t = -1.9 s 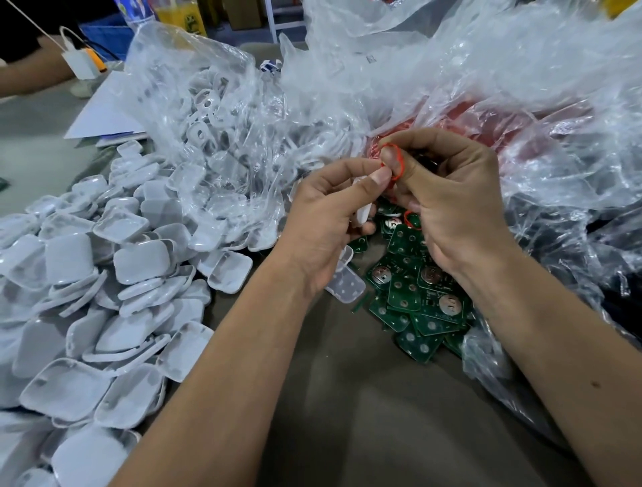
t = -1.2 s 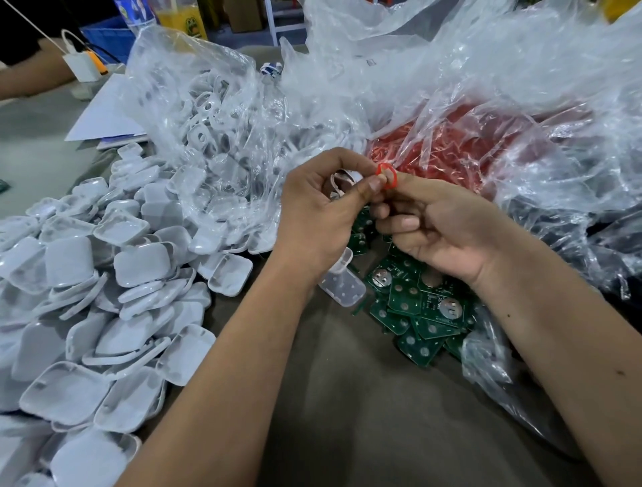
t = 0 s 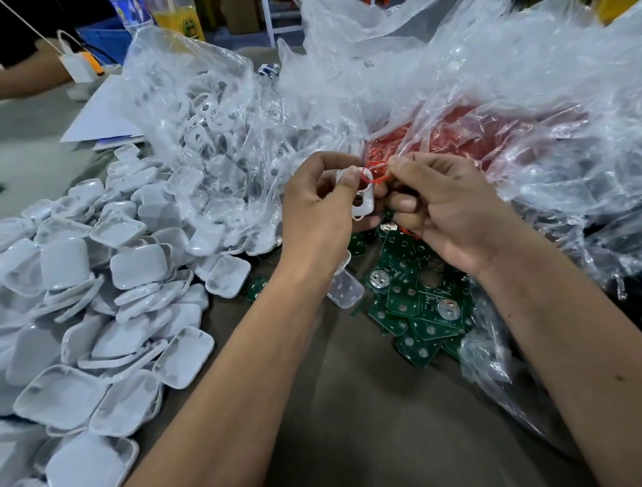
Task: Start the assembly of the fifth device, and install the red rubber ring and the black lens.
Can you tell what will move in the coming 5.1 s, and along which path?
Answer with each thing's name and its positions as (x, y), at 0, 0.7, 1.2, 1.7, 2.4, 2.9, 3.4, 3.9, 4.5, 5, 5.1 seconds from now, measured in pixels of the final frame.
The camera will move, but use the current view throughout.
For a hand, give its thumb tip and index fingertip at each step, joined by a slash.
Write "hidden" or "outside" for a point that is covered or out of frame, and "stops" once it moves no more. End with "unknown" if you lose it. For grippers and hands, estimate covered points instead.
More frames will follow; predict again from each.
red rubber ring: (375, 175) (370, 183) (368, 185) (367, 186) (369, 184) (371, 184) (375, 190) (367, 179) stops
left hand: (350, 171)/(357, 174) (343, 196)/(362, 178) (351, 205)/(374, 178) (361, 194)/(372, 175) (355, 184)/(372, 175) (347, 175)/(374, 173) (365, 187)/(381, 179) (371, 185)/(375, 161) (344, 171)/(372, 165) stops
right hand: (391, 166)/(389, 186) (385, 171)/(381, 174) (383, 173)/(380, 177) (378, 179)/(384, 187) (377, 177)/(379, 174) (382, 172)/(384, 171) (379, 176)/(388, 180) (378, 180)/(379, 177) (375, 183)/(377, 184) stops

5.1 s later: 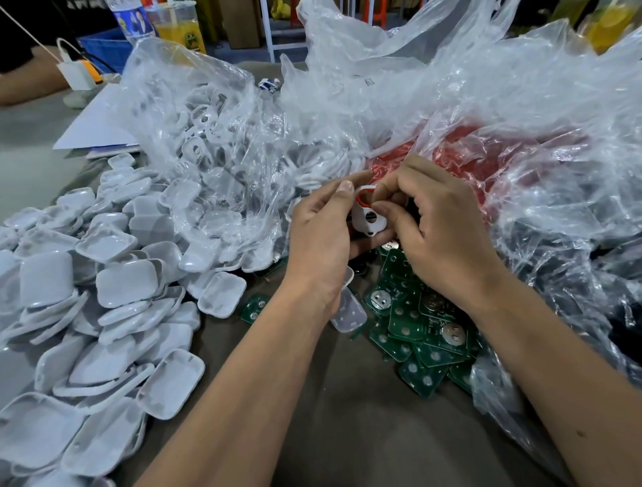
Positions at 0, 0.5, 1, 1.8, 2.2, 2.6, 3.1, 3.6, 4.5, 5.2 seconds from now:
white plastic front shell with two holes: (367, 212) (371, 217) (372, 222) (374, 235) (365, 205) (375, 203) (371, 207) (356, 201) (353, 192) (365, 186)
red rubber ring: (365, 197) (369, 201) (370, 205) (369, 197) (368, 193) (376, 194) (369, 198) (356, 191) (349, 181) (366, 175)
left hand: (346, 187)/(374, 183) (360, 198)/(375, 187) (365, 203)/(378, 194) (369, 212)/(383, 204) (357, 192)/(363, 182) (365, 194)/(373, 186) (379, 211)/(375, 193) (364, 203)/(362, 183) (360, 192)/(354, 179) (372, 186)/(354, 162)
right hand: (379, 203)/(379, 203) (379, 206)/(378, 208) (381, 211)/(382, 211) (380, 220)/(381, 224) (393, 181)/(395, 186) (391, 185)/(383, 195) (384, 188)/(376, 205) (395, 227)/(358, 204) (408, 191)/(391, 172) (412, 181)/(397, 176)

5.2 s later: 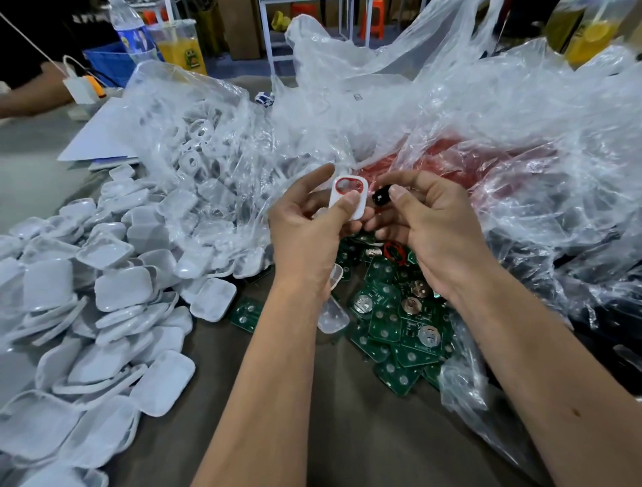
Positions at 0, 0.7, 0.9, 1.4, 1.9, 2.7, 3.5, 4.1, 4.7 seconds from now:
white plastic front shell with two holes: (348, 197) (360, 208) (347, 197) (326, 181) (326, 185) (348, 191) (361, 198) (366, 204) (365, 202)
red rubber ring: (349, 187) (369, 207) (352, 193) (324, 179) (329, 182) (355, 188) (369, 196) (377, 200) (377, 201)
left hand: (354, 197)/(338, 175) (354, 201)/(360, 187) (338, 195)/(340, 180) (318, 187)/(314, 171) (325, 193)/(320, 172) (344, 197)/(344, 172) (356, 201)/(357, 179) (365, 208)/(366, 184) (368, 207)/(366, 186)
right hand: (393, 192)/(379, 188) (379, 200)/(368, 196) (384, 196)/(374, 194) (349, 258)/(346, 251) (366, 202)/(381, 182) (384, 200)/(374, 194) (381, 199)/(376, 184) (370, 209)/(381, 188) (373, 208)/(381, 192)

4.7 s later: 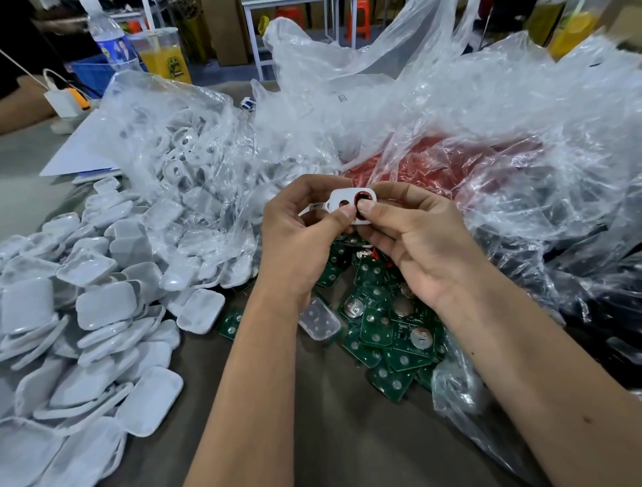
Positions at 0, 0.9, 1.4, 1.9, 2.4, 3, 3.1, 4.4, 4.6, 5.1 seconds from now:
white plastic front shell with two holes: (351, 205) (352, 203) (353, 202) (344, 200) (343, 198) (354, 201) (354, 200) (396, 220) stops
red rubber ring: (363, 203) (363, 201) (358, 204) (353, 207) (349, 211) hidden hidden (401, 230) stops
black oval lens: (363, 202) (363, 201) (358, 204) (353, 207) (349, 209) (357, 213) (356, 211) (401, 230) stops
left hand: (355, 209)/(351, 188) (355, 211)/(347, 189) (338, 185)/(339, 200) (342, 203)/(337, 191) (340, 208)/(334, 190) (352, 213)/(347, 199) (352, 211)/(346, 197) (394, 229)/(391, 210) (390, 229)/(387, 211) (389, 229)/(386, 213)
right hand: (360, 210)/(366, 194) (372, 199)/(372, 189) (354, 212)/(361, 193) (351, 215)/(359, 198) (354, 201)/(357, 206) (365, 208)/(369, 219) (362, 204)/(366, 217) (498, 107)/(505, 91) (503, 94)/(524, 87) (524, 46)/(523, 44)

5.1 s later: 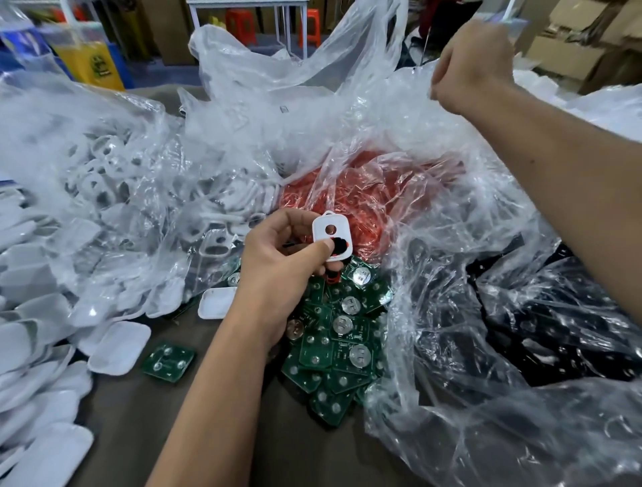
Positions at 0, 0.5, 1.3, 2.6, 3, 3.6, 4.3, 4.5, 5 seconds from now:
white plastic front shell with two holes: (332, 236) (280, 230) (254, 243) (275, 261) (279, 261) (280, 253) (283, 263) (278, 252) (283, 255)
black oval lens: (337, 246) (288, 239) (258, 253) (274, 272) (280, 270) (280, 262) (284, 274) (279, 263) (286, 267)
small white button: hidden (306, 191) (279, 217) (278, 249) (278, 249) (284, 243) (285, 254) (279, 244) (282, 245)
left hand: (328, 246)/(323, 230) (281, 238)/(275, 215) (250, 253)/(256, 225) (272, 266)/(283, 234) (277, 266)/(284, 236) (275, 263)/(285, 230) (281, 272)/(287, 242) (278, 262)/(279, 231) (283, 266)/(282, 238)
right hand: (446, 70)/(447, 67) (309, 199)/(303, 191) (286, 226)/(281, 215) (282, 247)/(283, 241) (283, 248)/(282, 241) (287, 241)/(287, 219) (285, 254)/(292, 232) (288, 233)/(291, 231) (287, 243)/(294, 240)

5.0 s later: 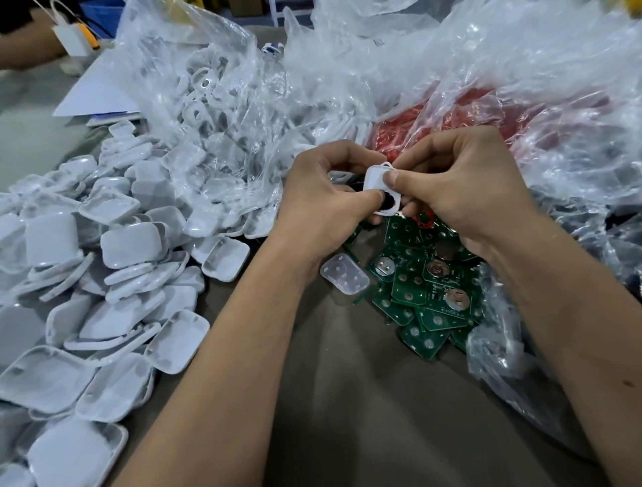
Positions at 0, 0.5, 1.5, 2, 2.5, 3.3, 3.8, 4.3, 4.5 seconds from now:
white plastic front shell with two holes: (382, 189) (389, 193) (358, 233) stops
red rubber ring: hidden (387, 201) (358, 242) stops
black oval lens: (384, 201) (387, 201) (358, 242) stops
small white button: (383, 178) (390, 182) hidden hidden (359, 226) stops
green circuit board: hidden hidden (273, 155) (343, 169) (370, 189) (375, 174) (379, 183) (431, 163) hidden
left hand: (378, 201)/(382, 171) (381, 161)/(385, 168) (277, 134)/(260, 148) (339, 175)/(329, 161) (348, 193)/(363, 172) (364, 186)/(362, 178) (365, 187)/(370, 173) (340, 162)/(352, 156) (340, 167)/(349, 160)
right hand: (384, 179)/(393, 175) (390, 180)/(405, 177) (360, 220)/(373, 217) (354, 230)/(370, 220) (374, 174)/(378, 179) (377, 164)/(381, 159) (375, 159)/(380, 169) (408, 134)/(417, 138) (409, 45)/(390, 55)

